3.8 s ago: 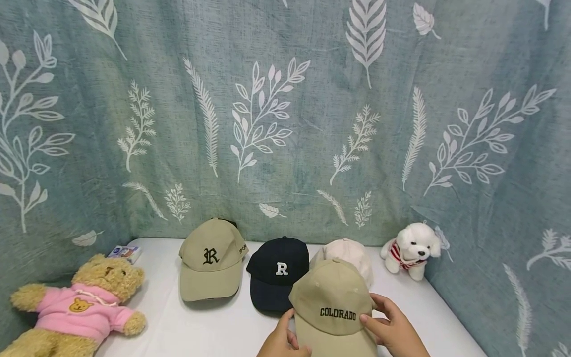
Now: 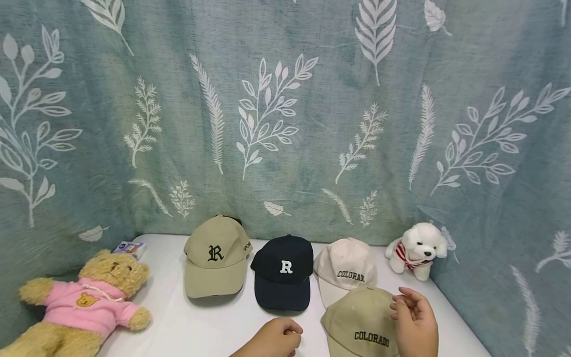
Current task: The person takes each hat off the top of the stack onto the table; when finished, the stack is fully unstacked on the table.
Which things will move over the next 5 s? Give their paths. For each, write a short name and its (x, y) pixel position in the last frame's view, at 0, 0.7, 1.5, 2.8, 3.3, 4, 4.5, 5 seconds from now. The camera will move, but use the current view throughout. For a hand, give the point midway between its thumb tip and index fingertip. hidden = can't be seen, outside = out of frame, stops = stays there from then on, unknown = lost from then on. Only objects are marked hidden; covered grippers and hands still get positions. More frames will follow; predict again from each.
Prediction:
left hand: (306, 330) (258, 302) (225, 288) (194, 284) stops
right hand: (403, 289) (334, 272) (292, 267) (256, 264) (252, 258) (248, 257) (249, 260) (247, 262)

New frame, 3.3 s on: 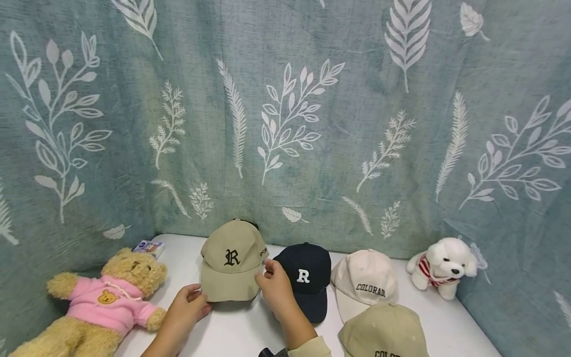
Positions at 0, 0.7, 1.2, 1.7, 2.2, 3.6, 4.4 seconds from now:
khaki cap with gothic R: (232, 261) (232, 260) (233, 262) (231, 264) (230, 267) (235, 284) (254, 290)
left hand: (213, 285) (214, 285) (214, 285) (213, 287) (217, 289) (222, 300) (236, 307)
right hand: (268, 264) (264, 263) (265, 266) (263, 268) (261, 267) (262, 277) (283, 285)

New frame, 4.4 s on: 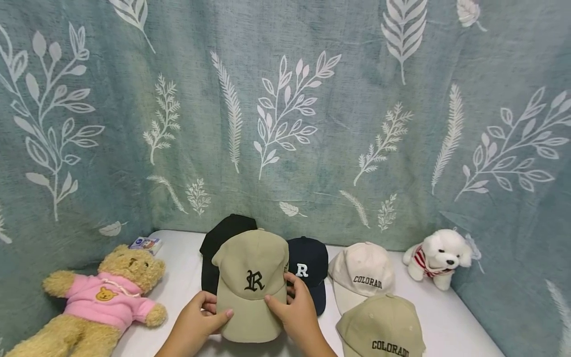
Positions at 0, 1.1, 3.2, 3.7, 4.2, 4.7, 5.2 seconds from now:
khaki cap with gothic R: (252, 285) (287, 304) (308, 324) (308, 325) (291, 323) stops
left hand: (235, 302) (256, 305) unknown
right hand: (281, 280) (313, 293) (331, 325) (332, 323) (333, 313) (331, 290) (306, 260)

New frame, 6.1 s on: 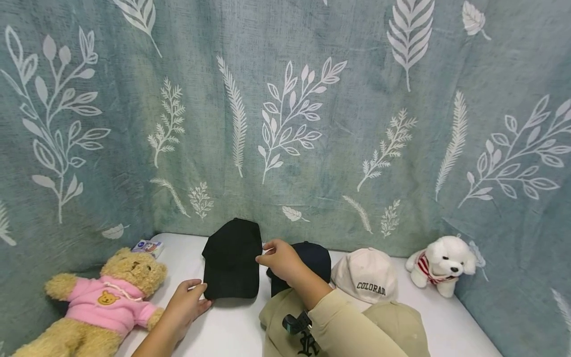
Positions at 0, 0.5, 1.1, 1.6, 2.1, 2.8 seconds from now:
right hand: (267, 251) (262, 254) (257, 254) stops

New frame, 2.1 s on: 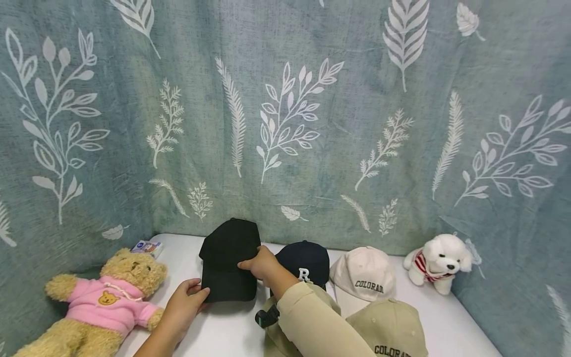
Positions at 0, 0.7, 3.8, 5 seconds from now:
plain black cap: (230, 261) (229, 265) (213, 319) (216, 319)
right hand: (256, 253) (255, 255) (245, 332) (251, 318)

